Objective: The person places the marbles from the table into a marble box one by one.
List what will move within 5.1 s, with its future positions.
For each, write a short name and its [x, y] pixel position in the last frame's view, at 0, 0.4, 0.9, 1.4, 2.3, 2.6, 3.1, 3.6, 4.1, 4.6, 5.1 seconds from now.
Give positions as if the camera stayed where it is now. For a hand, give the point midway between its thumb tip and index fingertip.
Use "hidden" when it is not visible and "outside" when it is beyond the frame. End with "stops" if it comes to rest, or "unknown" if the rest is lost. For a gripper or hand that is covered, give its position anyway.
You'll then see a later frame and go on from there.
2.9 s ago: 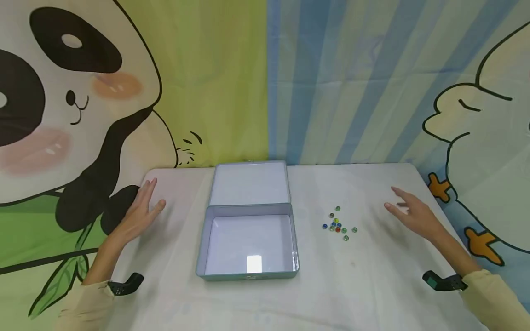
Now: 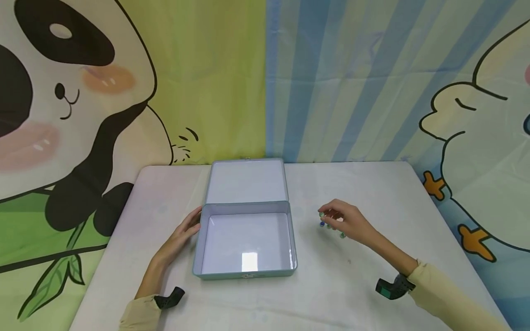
green glass marble: [321, 215] [280, 214] [230, 219] [223, 220] [211, 221] stops
right hand: [319, 218] [278, 217] [228, 223] [211, 230] [214, 227] [246, 228] [330, 238] [353, 245] [345, 242] [343, 240] [338, 239]

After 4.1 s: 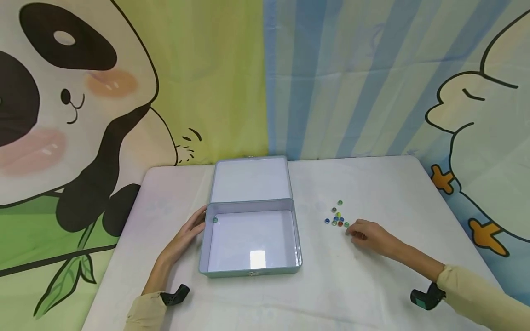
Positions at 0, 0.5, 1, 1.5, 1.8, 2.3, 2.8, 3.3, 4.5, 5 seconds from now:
green glass marble: [348, 232] [348, 232] [343, 231] [317, 222] [289, 221] [234, 222] [223, 228] [214, 233] [219, 254] [219, 254]
right hand: [350, 238] [348, 237] [343, 236] [315, 227] [287, 226] [233, 226] [214, 237] [212, 237] [356, 223] [353, 230]

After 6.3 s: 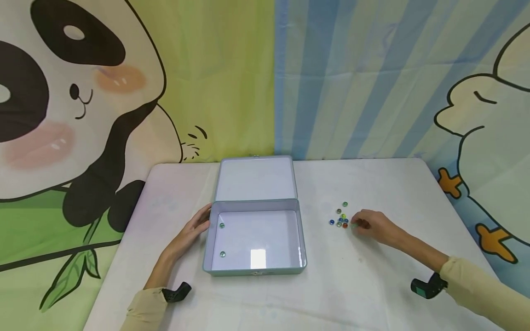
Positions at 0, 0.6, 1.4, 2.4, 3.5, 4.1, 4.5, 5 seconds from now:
green glass marble: [353, 225] [327, 229] [269, 227] hidden [224, 259] stops
right hand: [354, 229] [327, 235] [267, 232] [230, 227] [263, 225] [322, 224] [350, 208] [341, 206]

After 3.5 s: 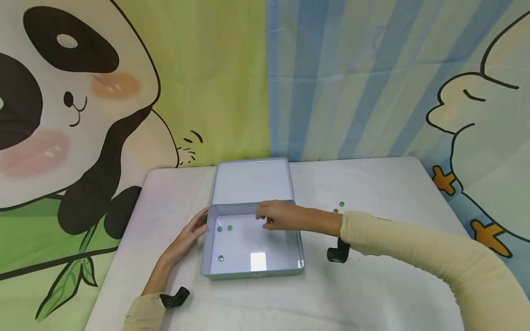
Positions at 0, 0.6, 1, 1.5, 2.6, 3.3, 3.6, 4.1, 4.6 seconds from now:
green glass marble: [341, 204] [341, 204] [341, 204] [339, 202] [316, 198] [278, 203] [252, 213] hidden hidden
right hand: [259, 226] [319, 224] [346, 208] [337, 206] [314, 203] [275, 208] [248, 219] [231, 234] [231, 233]

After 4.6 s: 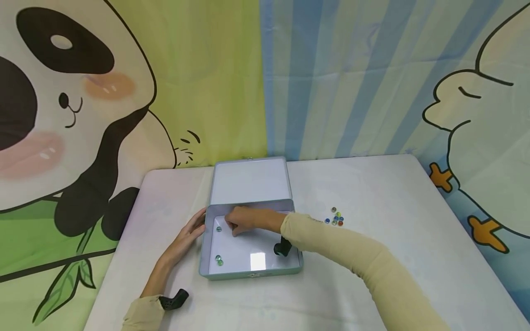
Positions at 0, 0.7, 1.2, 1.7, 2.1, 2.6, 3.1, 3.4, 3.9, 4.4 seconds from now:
blue glass marble: [341, 218] [342, 218] [342, 219] [340, 218] [343, 213] [333, 217] [325, 231] [310, 245] [276, 253] [240, 223]
right hand: [229, 233] [302, 206] [341, 221] [340, 222] [343, 217] [333, 221] [324, 236] [309, 251] [274, 260] [239, 228]

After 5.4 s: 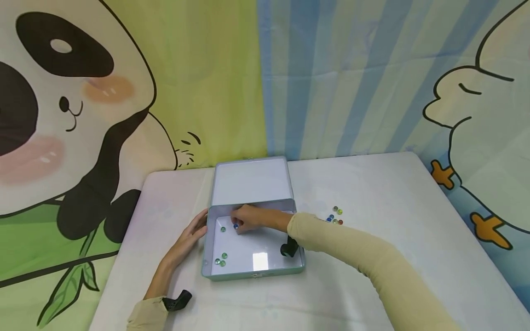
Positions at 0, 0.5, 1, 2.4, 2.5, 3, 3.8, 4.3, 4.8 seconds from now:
blue glass marble: [235, 225] [223, 229] stops
red glass marble: [340, 222] hidden hidden [341, 220] [342, 220] [342, 219] [300, 244] [249, 223] [235, 225]
right hand: [233, 230] [245, 231] [313, 235] [341, 225] [341, 225] [340, 225] [298, 248] [246, 232] [234, 232]

